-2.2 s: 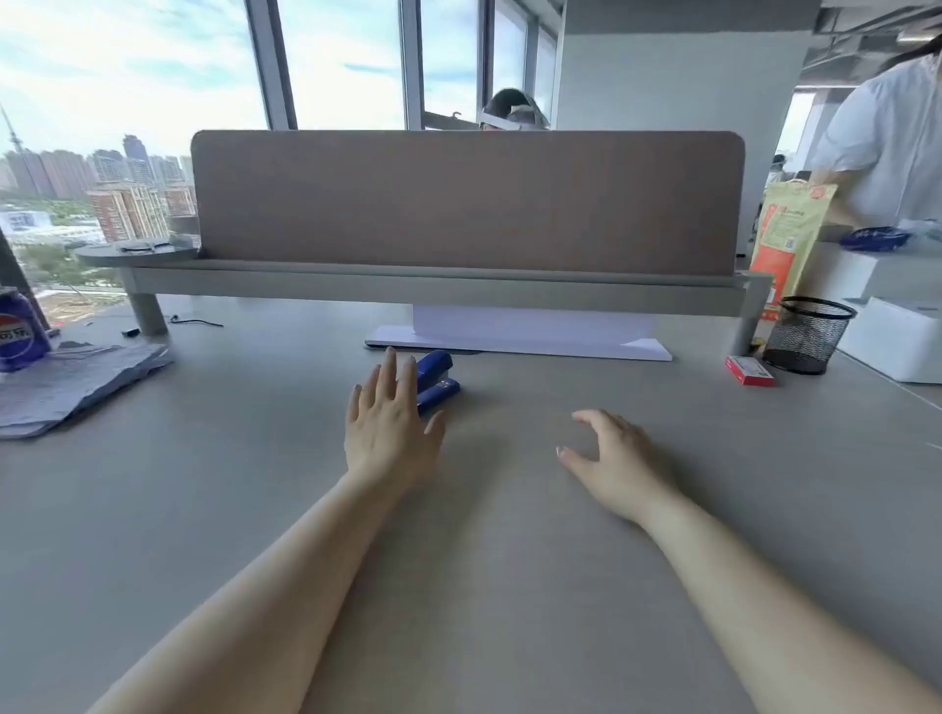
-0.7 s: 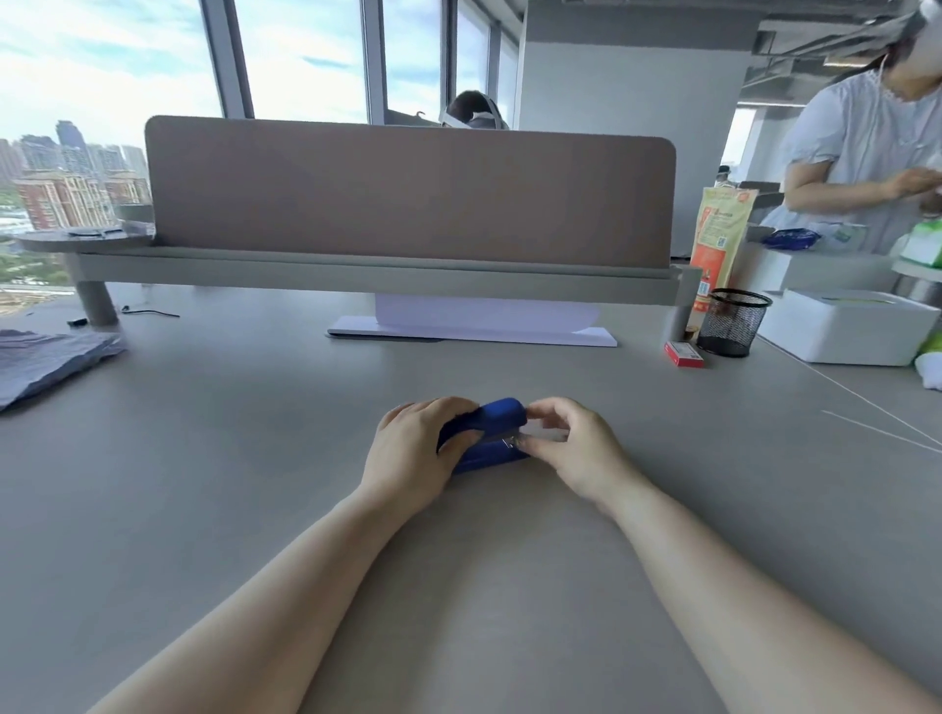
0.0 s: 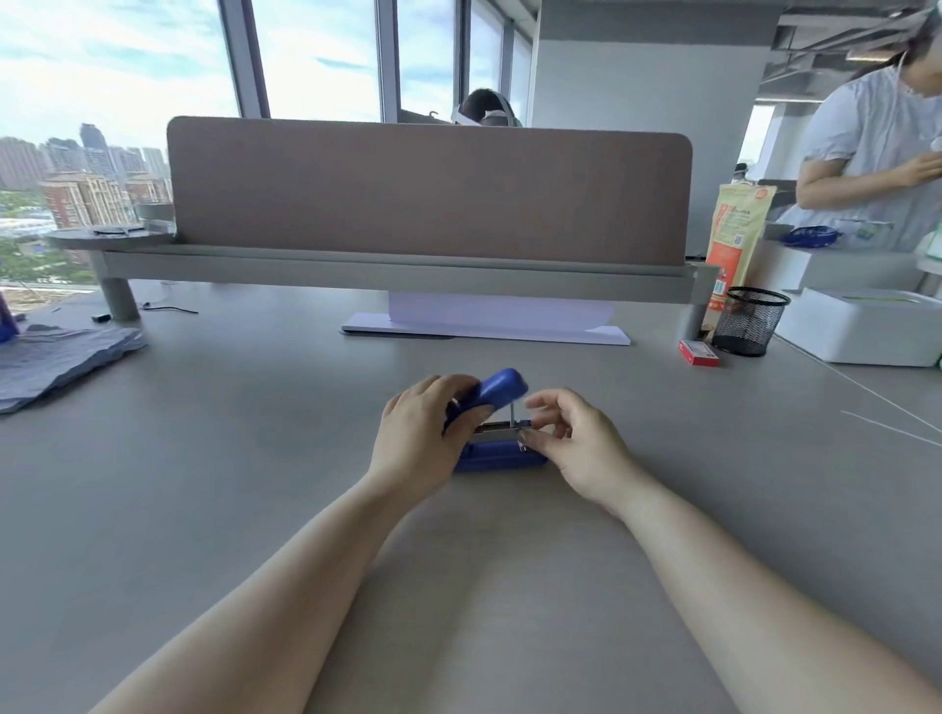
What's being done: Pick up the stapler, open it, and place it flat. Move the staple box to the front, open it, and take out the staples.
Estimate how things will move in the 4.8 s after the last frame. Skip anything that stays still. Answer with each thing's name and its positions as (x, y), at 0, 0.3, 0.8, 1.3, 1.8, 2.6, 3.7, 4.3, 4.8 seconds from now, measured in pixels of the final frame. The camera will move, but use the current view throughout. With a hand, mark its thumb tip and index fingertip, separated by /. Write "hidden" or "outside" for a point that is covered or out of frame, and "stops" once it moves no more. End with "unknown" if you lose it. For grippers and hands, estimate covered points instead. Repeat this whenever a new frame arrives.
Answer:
red and white staple box: (699, 353) (699, 353) (699, 353) (699, 353) (699, 353) (699, 353) (734, 411) (750, 460) (736, 474)
left hand: (484, 402)/(480, 387) (449, 381)/(444, 368) (433, 404)/(414, 384) (428, 415)/(391, 422) (429, 426)/(391, 433) (750, 469)/(709, 421) (730, 454)/(703, 416) (745, 495)/(713, 434) (759, 501)/(722, 430)
right hand: (520, 429)/(523, 404) (539, 419)/(532, 411) (572, 423)/(564, 414) (577, 420)/(572, 402) (575, 435)/(580, 413) (750, 433)/(784, 404) (741, 441)/(750, 409) (757, 478)/(772, 478) (752, 499)/(764, 464)

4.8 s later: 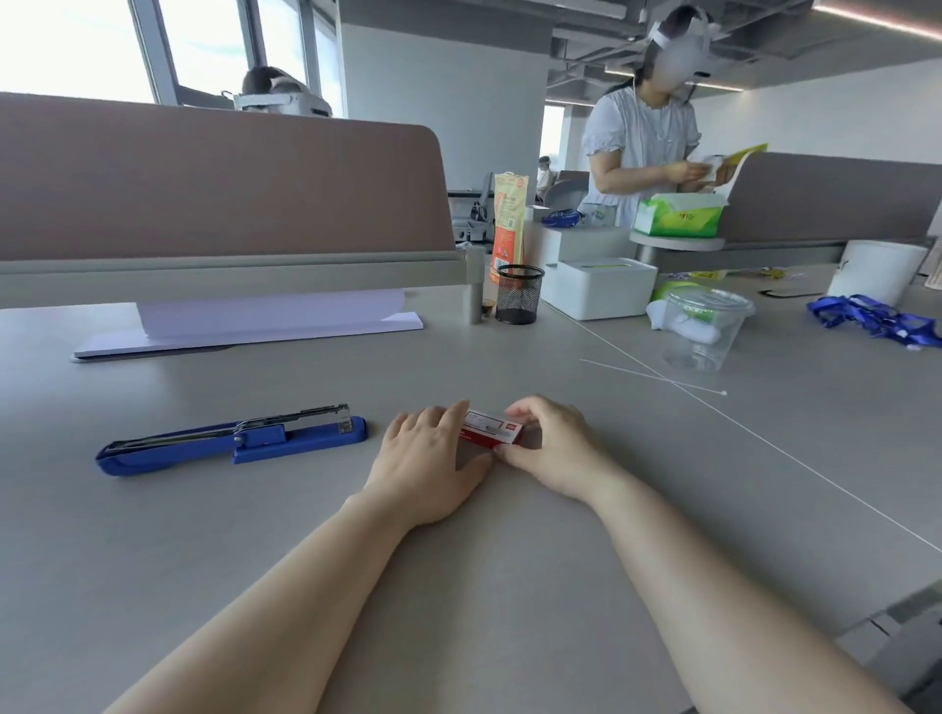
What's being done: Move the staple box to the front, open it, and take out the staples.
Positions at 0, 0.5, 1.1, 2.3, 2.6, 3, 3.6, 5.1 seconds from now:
strip of metal staples: hidden hidden hidden hidden hidden (530, 432) (553, 402) (519, 385)
left hand: (493, 450)/(468, 394) (499, 456)/(474, 398) (495, 455)/(488, 407) (476, 443)/(467, 415) (476, 441)/(466, 413) (476, 441)/(467, 414) (480, 440)/(466, 408) (443, 401)/(414, 368)
right hand: (494, 449)/(506, 416) (499, 451)/(504, 411) (522, 452)/(522, 418) (525, 417)/(512, 418) (525, 416)/(511, 418) (526, 410)/(520, 416) (568, 390)/(555, 377) (533, 383)/(526, 366)

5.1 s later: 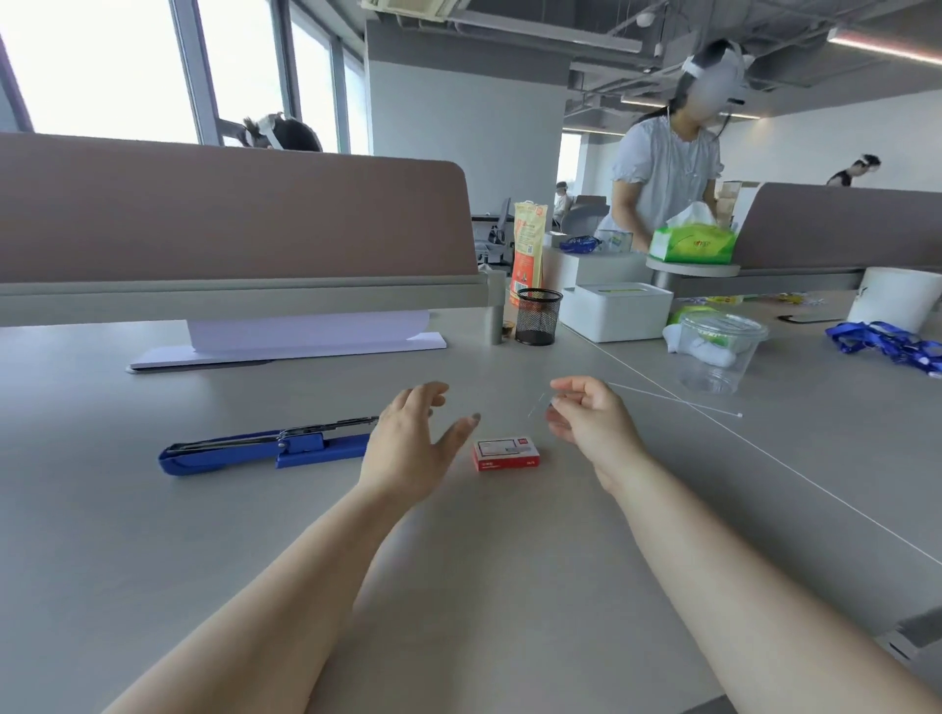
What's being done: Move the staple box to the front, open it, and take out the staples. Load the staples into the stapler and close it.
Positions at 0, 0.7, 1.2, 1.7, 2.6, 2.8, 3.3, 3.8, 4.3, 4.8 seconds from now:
blue stapler: (283, 446) (301, 445) (289, 445) (294, 451) (306, 462) (304, 464) (303, 463) (301, 461) (292, 464) (305, 452)
strip of metal staples: (540, 402) (341, 474) (335, 473) (362, 425) (358, 439) (357, 440) (357, 440) (355, 437) (357, 437) hidden
left hand: (470, 414)/(443, 383) (292, 447)/(288, 420) (289, 444)/(285, 416) (297, 444)/(283, 423) (298, 456)/(288, 437) (300, 454)/(288, 436) (299, 453)/(289, 435) (292, 447)/(282, 427) (224, 432)/(183, 425) (259, 406)/(240, 356)
right hand: (553, 400)/(547, 384) (399, 427)/(386, 425) (328, 476)/(358, 466) (372, 432)/(373, 432) (365, 439)/(370, 431) (364, 440)/(369, 433) (367, 438)/(370, 433) (377, 433)/(380, 423) (390, 447)/(379, 433) (409, 436)/(386, 420)

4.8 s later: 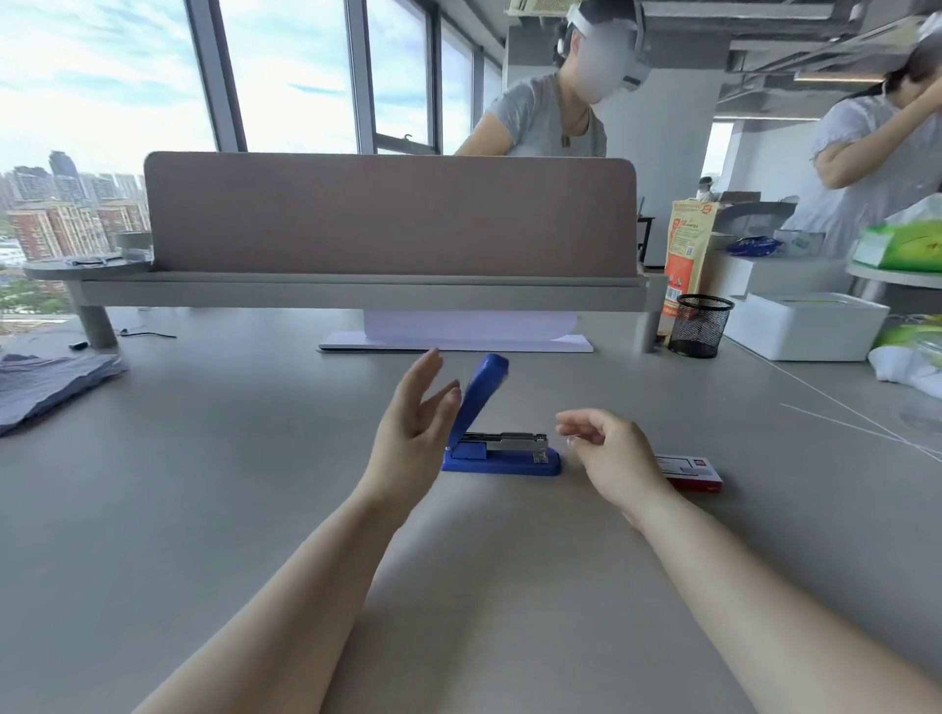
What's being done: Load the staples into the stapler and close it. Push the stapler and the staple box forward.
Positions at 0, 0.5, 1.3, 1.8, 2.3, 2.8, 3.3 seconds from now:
blue stapler: (489, 442) (510, 446) (518, 447) (526, 448) (530, 429) (526, 367) (522, 347)
red and white staple box: (686, 473) (686, 473) (686, 473) (661, 470) (644, 450) (589, 386) (570, 363)
left hand: (452, 393)/(437, 345) (491, 446)/(500, 419) (503, 462)/(505, 422) (528, 477)/(503, 412) (533, 459)/(506, 399) (530, 387)/(508, 347) (526, 364)/(508, 329)
right hand: (574, 439)/(552, 420) (589, 433)/(543, 415) (601, 437)/(548, 415) (665, 463)/(647, 444) (671, 450)/(662, 455) (608, 384)/(602, 389) (591, 365)/(586, 372)

